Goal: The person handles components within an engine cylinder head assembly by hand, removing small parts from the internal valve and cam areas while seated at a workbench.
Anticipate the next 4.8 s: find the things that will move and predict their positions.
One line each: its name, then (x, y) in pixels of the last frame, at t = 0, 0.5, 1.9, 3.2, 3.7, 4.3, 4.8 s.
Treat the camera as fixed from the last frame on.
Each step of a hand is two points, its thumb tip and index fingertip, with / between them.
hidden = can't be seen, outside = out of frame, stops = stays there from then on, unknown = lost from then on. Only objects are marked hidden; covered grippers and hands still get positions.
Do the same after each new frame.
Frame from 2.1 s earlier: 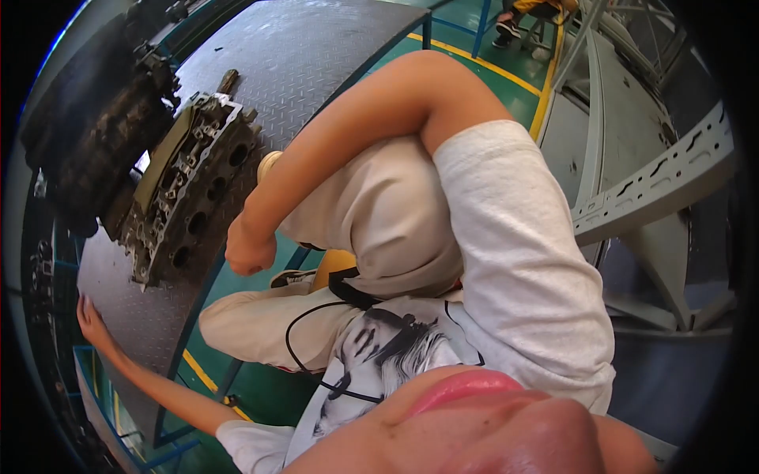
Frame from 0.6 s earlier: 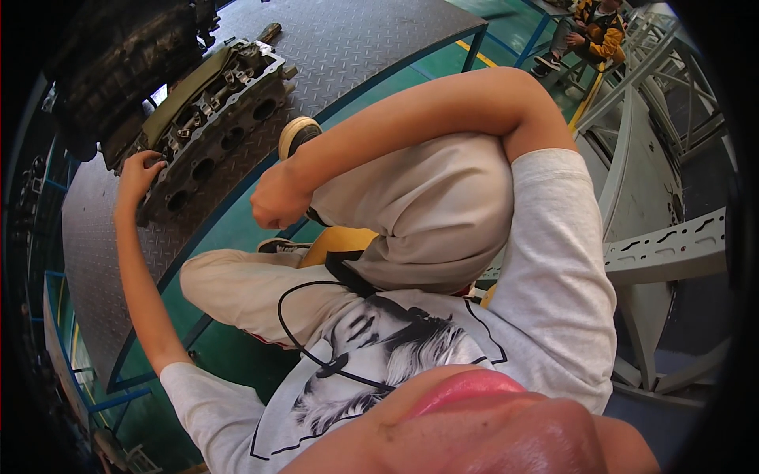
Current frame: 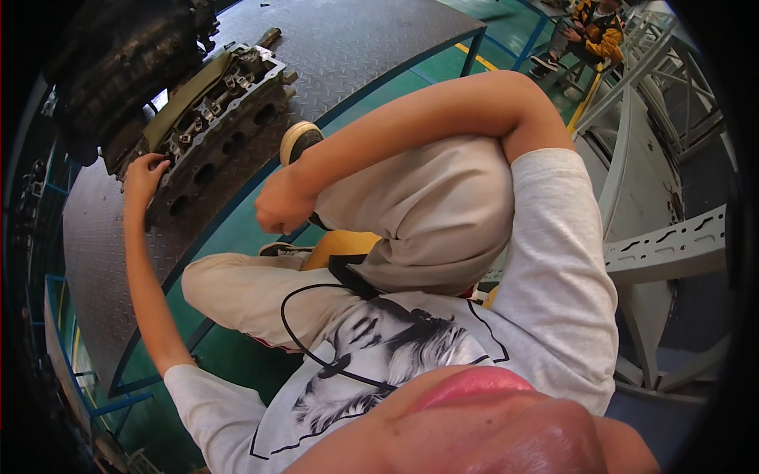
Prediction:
small dark metal cylindrical engine part: hidden hidden (272, 216) (250, 206) (247, 209) stops
left hand: (165, 163)/(159, 158) (150, 155)/(147, 151) (155, 174)/(148, 169) (154, 166)/(150, 161) (187, 144)/(187, 131) (188, 133)/(179, 129) (190, 135)/(181, 131)
right hand: (288, 233)/(287, 228) (297, 218)/(298, 214) (276, 223)/(276, 220) (253, 214)/(249, 209) (251, 215)/(247, 210) stops

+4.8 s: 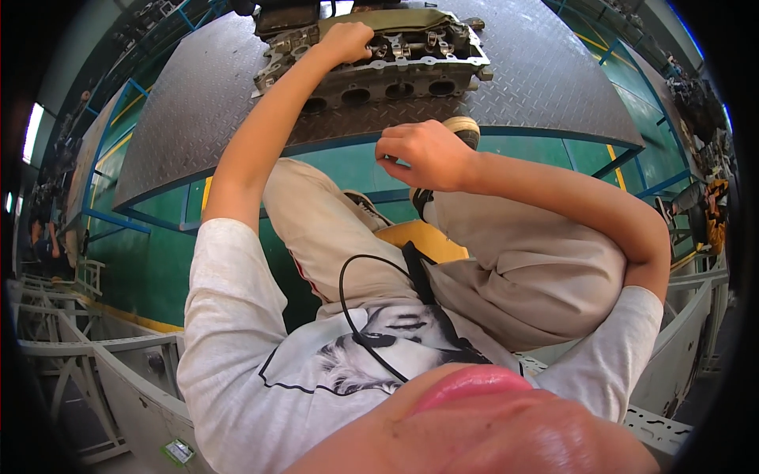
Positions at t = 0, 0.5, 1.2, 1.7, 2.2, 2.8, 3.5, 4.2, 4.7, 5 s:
small dark metal cylindrical engine part: (390, 159) (389, 159) (390, 158) (391, 158) (397, 158) stops
left hand: (366, 54)/(361, 45) (376, 53)/(376, 42) (369, 55)/(370, 47) (367, 48)/(376, 41) (380, 56)/(372, 48) (393, 59)/(383, 44) (385, 61)/(376, 49) (375, 55)/(371, 43) (376, 55)/(370, 41) (376, 47)/(374, 34)

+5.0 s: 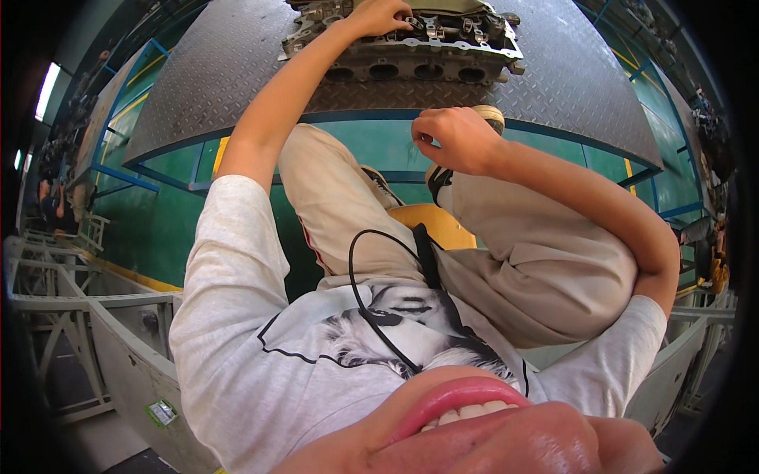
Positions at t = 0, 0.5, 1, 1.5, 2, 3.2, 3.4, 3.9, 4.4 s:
left hand: (411, 26)/(410, 14) (406, 36)/(420, 19) (400, 33)/(415, 20) (403, 22)/(399, 18) (406, 27)/(398, 28) (390, 24)/(375, 23) (403, 26)/(396, 30) (403, 26)/(394, 28) (393, 42)/(389, 31)
right hand: (427, 143)/(428, 140) (429, 143)/(430, 138) (425, 144)/(426, 140) (424, 145)/(425, 140) (424, 144)/(426, 139) (416, 29)/(416, 26) (420, 34)/(423, 31) (417, 34)/(414, 32) (417, 34)/(415, 30)

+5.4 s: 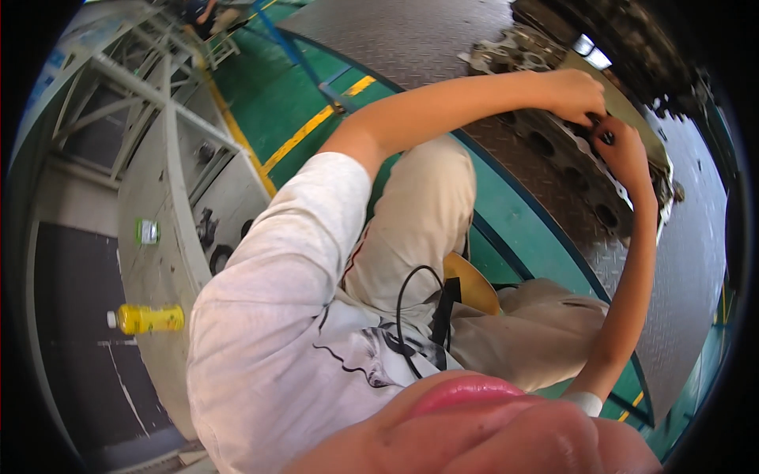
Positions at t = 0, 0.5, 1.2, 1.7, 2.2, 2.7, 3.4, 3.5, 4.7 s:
left hand: (588, 127)/(597, 119) (588, 121)/(592, 114) (587, 117)/(588, 108) (570, 101)/(580, 96) (578, 104)/(588, 100) (575, 99)/(585, 86) (587, 120)/(593, 109) (583, 116)/(589, 106) (586, 131)/(595, 118)
right hand: (601, 141)/(600, 136) (594, 132)/(594, 128) (588, 129)/(591, 124) (573, 120)/(578, 118) (578, 119)/(583, 119) (610, 75)/(612, 73) outside/(589, 431) outside/(586, 444) (594, 138)/(598, 126)

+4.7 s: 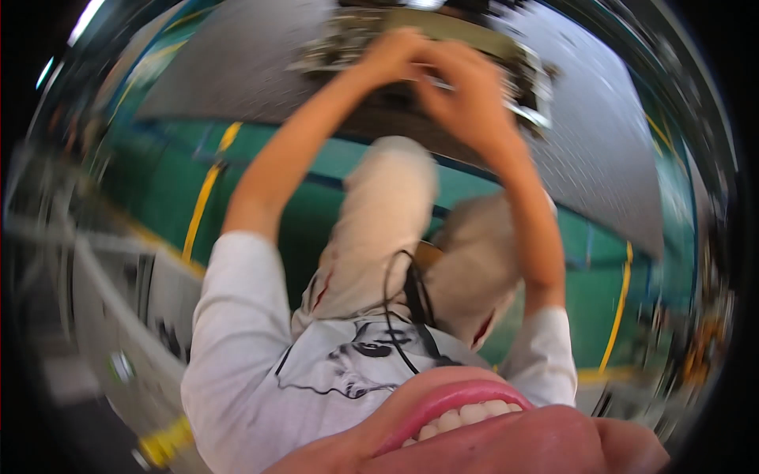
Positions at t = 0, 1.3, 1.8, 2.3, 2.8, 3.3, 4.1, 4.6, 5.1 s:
small dark metal cylindrical engine part: hidden hidden hidden hidden hidden hidden hidden (331, 143) (321, 171)
left hand: (418, 68)/(421, 53) (411, 57)/(414, 48) (406, 55)/(411, 45) (408, 55)/(411, 46) (411, 57)/(417, 47) (417, 46)/(412, 42) (346, 81)/(341, 74) (330, 154)/(323, 143) (323, 184)/(312, 172)
right hand: (414, 72)/(412, 60) (232, 88)/(237, 78) (416, 70)/(415, 67) (417, 68)/(417, 66) (420, 69)/(422, 65) (424, 64)/(424, 60) (393, 71)/(395, 66) (341, 139)/(340, 132) (330, 168)/(330, 163)

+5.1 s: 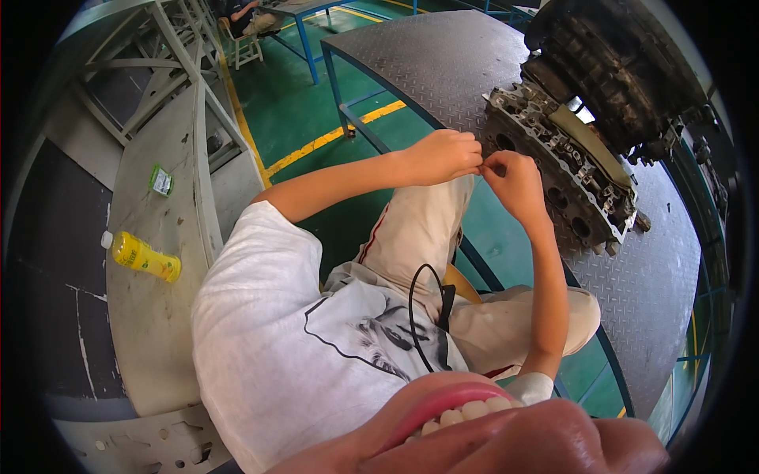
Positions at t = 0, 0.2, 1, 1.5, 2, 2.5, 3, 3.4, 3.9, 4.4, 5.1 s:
small dark metal cylindrical engine part: (480, 168) (480, 175) hidden hidden hidden hidden hidden (473, 275) (477, 266) (480, 258) hidden
left hand: (474, 177)/(473, 165) (469, 181)/(466, 172) (477, 246)/(481, 243) (451, 235)/(453, 232) (471, 264)/(484, 251) (467, 271)/(467, 268) (467, 274)/(477, 262) (469, 278)/(467, 273) (475, 274)/(477, 265) (489, 265)/(489, 255) (486, 260)/(483, 264)
right hand: (488, 170)/(489, 168) (487, 179)/(488, 177) (491, 247)/(492, 246) (476, 268)/(479, 266) (474, 255)/(476, 254) (477, 270)/(476, 272) (472, 272)/(470, 273) (475, 274)/(475, 278) (477, 272)/(476, 277) (489, 262)/(487, 261) (492, 255)/(488, 254)

